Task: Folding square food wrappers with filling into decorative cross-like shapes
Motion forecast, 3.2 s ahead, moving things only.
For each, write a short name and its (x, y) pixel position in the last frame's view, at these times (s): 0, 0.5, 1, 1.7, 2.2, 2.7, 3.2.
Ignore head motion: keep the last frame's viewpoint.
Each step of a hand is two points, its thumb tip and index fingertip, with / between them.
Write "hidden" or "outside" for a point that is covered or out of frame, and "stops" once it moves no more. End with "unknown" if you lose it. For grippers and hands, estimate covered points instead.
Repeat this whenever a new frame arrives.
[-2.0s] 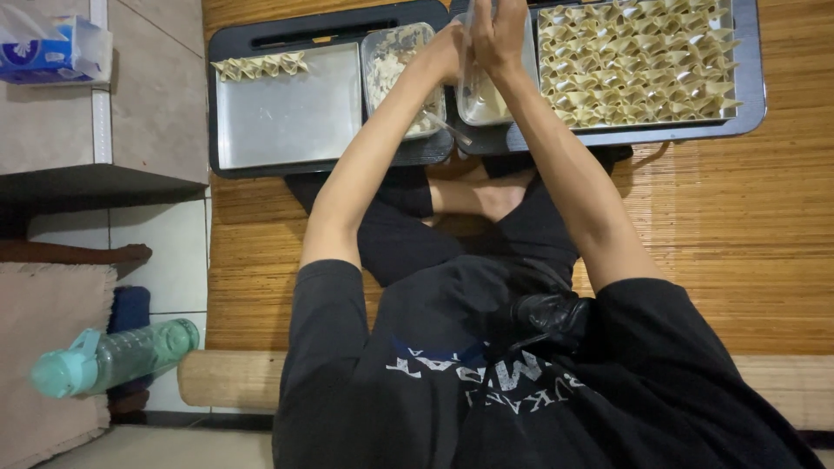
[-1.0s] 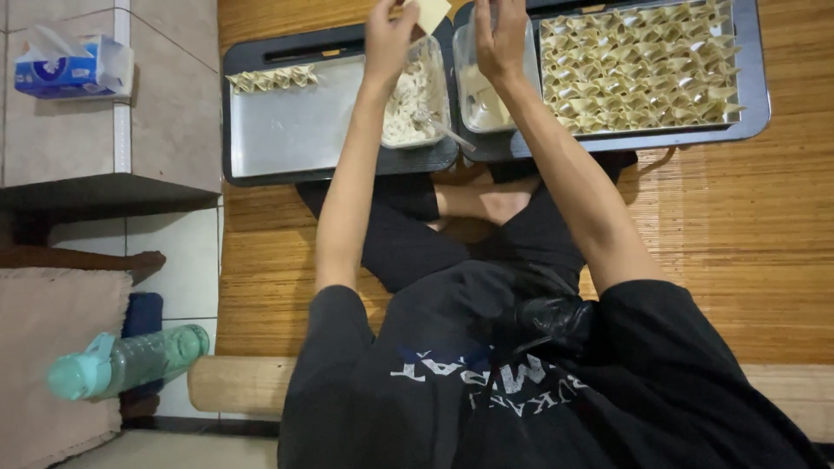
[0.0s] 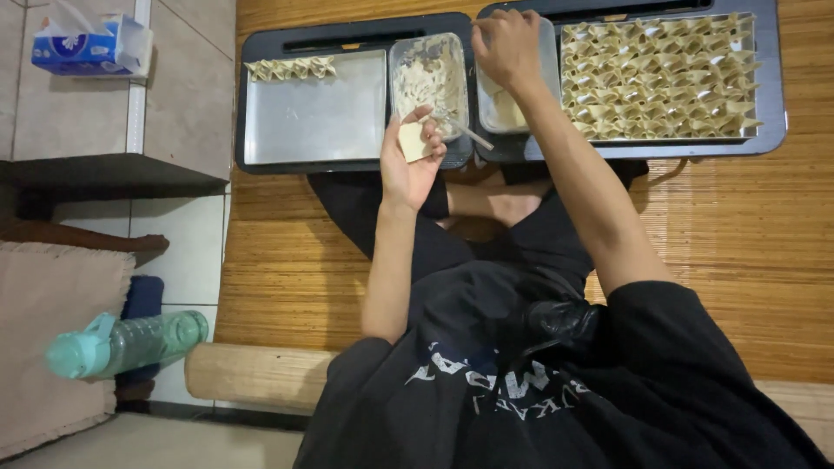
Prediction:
square pale yellow food wrapper: (414, 141) (414, 146) (414, 150) (411, 152) (405, 153) (404, 149) (392, 153)
left hand: (398, 118)/(426, 108) (408, 130)/(423, 105) (409, 137)/(418, 111) (404, 145)/(415, 122) (403, 153)/(405, 124) (407, 146)/(405, 116) (388, 149)/(388, 122)
right hand: (477, 27)/(478, 24) (473, 28)/(477, 32) (475, 28)/(475, 23) (478, 28)/(479, 24) (479, 28)/(480, 22) (481, 32)/(481, 26) (495, 33)/(494, 39)

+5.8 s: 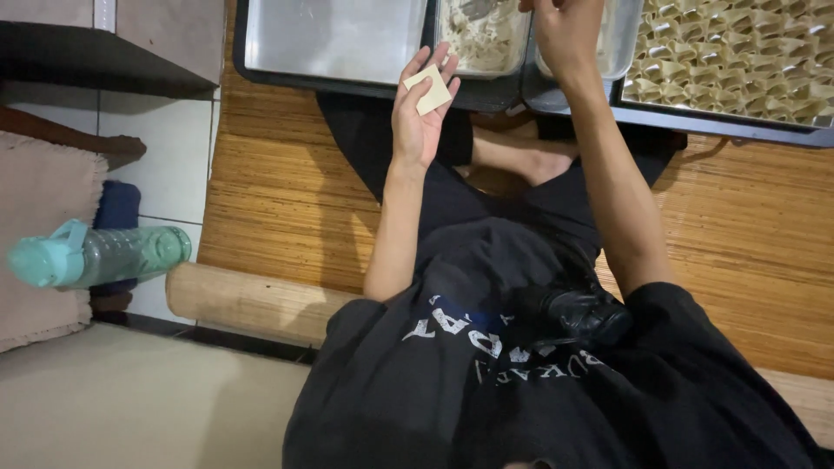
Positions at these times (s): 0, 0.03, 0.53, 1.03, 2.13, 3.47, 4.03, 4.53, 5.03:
square pale yellow food wrapper: (429, 89) (428, 88) (424, 86) (449, 53) (480, 47) (457, 38) (443, 32) (466, 27) (465, 26)
metal fork: (498, 4) (497, 2) hidden hidden (530, 29) (513, 14) (528, 15) hidden hidden
left hand: (427, 83)/(426, 48) (427, 84)/(424, 48) (418, 80)/(413, 44) (430, 44)/(442, 5) (456, 34)/(477, 3) (429, 33)/outside (417, 32)/outside (449, 39)/outside (444, 32)/(459, 10)

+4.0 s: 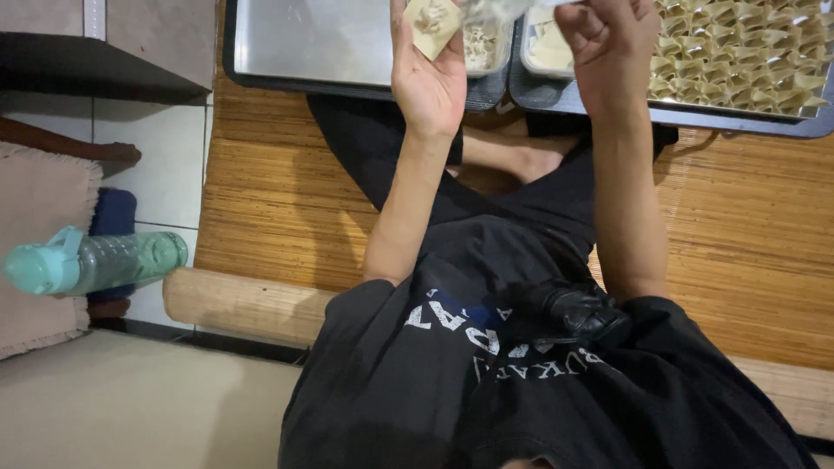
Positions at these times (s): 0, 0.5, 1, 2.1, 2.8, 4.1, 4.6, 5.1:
square pale yellow food wrapper: (433, 23) (455, 18) (455, 17) (434, 15) (461, 18) (434, 14) (452, 20) (441, 21)
left hand: (406, 24)/outside (439, 30)/outside (433, 24)/(449, 0) (420, 27)/outside (437, 34)/outside (420, 37)/outside (429, 34)/(417, 22) (420, 35)/(409, 12)
right hand: outside outside outside outside outside outside outside (591, 2)/outside

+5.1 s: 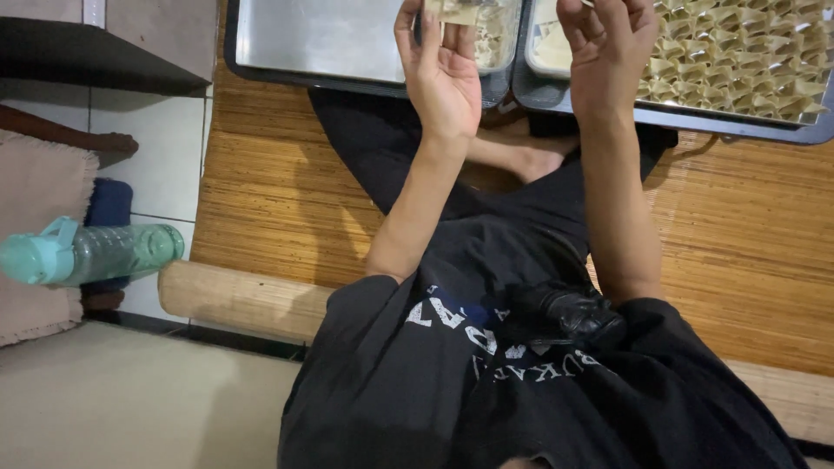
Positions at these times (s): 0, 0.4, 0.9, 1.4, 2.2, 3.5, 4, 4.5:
square pale yellow food wrapper: (452, 10) (442, 4) (461, 25) (469, 36) (478, 37) (489, 62) (498, 63) (499, 61)
left hand: (430, 25)/(419, 0) (419, 22)/outside (453, 64)/(434, 6) (463, 67)/(435, 20) (480, 73)/(447, 21) (495, 68)/(490, 43) (489, 70)/(490, 47) (495, 72)/(495, 50)
right hand: outside outside (518, 58)/(505, 44) (506, 63)/(504, 10) (496, 64)/(503, 51) (503, 64)/(501, 41) (503, 68)/(502, 39) (504, 70)/(508, 41)

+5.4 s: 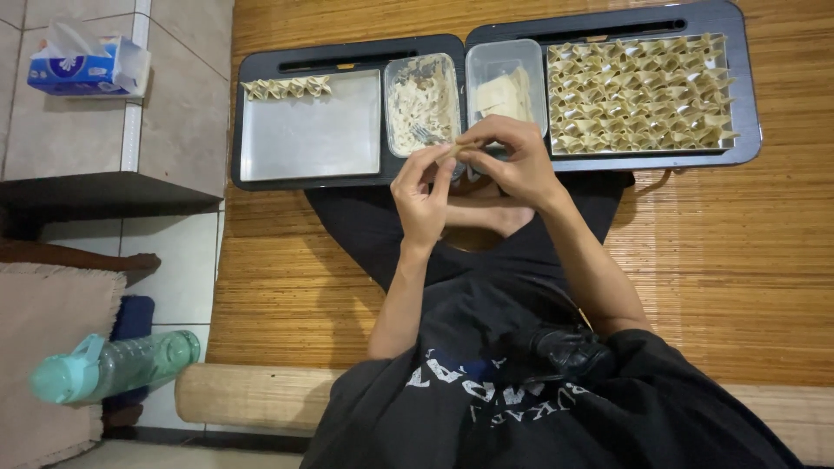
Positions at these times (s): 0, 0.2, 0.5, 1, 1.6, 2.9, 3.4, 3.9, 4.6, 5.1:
left hand: (453, 157)/(451, 143) (452, 157)/(451, 142) (452, 157)/(451, 143) (453, 158)/(455, 141) (443, 153)/(442, 138) (471, 175)/(435, 124) (454, 157)/(430, 129) (458, 156)/(445, 131) (455, 149)/(450, 133) (456, 148)/(453, 134)
right hand: (459, 153)/(457, 141) (458, 156)/(455, 140) (458, 153)/(456, 132) (459, 147)/(465, 136) (465, 141)/(464, 134) (476, 139)/(478, 140) (467, 161)/(465, 117) (464, 151)/(462, 134) stops

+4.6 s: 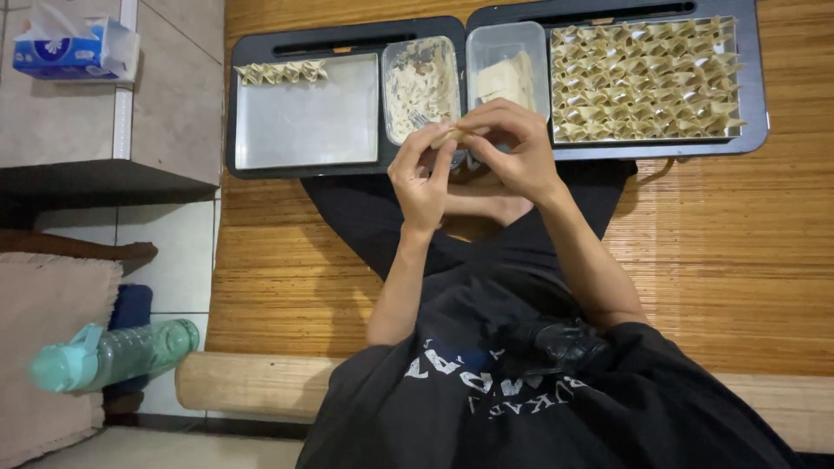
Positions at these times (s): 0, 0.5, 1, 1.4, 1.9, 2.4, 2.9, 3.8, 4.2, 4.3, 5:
square pale yellow food wrapper: (452, 135) (456, 133) (450, 130) (448, 131) (461, 135) (466, 139) (472, 148) (469, 143) (451, 136) stops
left hand: (453, 138)/(448, 122) (455, 137)/(452, 122) (453, 138)/(443, 122) (451, 138)/(438, 121) (463, 145)/(443, 122) (467, 153)/(437, 129) (473, 159)/(441, 134) (466, 156)/(464, 125) (450, 147)/(440, 128) (448, 146)/(438, 128) (462, 147)/(446, 138)
right hand: (463, 138)/(459, 124) (465, 134)/(460, 125) (465, 136)/(463, 120) (472, 144)/(465, 137) (476, 141)/(477, 127) (481, 144)/(486, 137) (484, 164)/(484, 147) (480, 145)/(477, 135) (475, 157)/(480, 138) (473, 158)/(476, 149) (477, 143)/(474, 137)

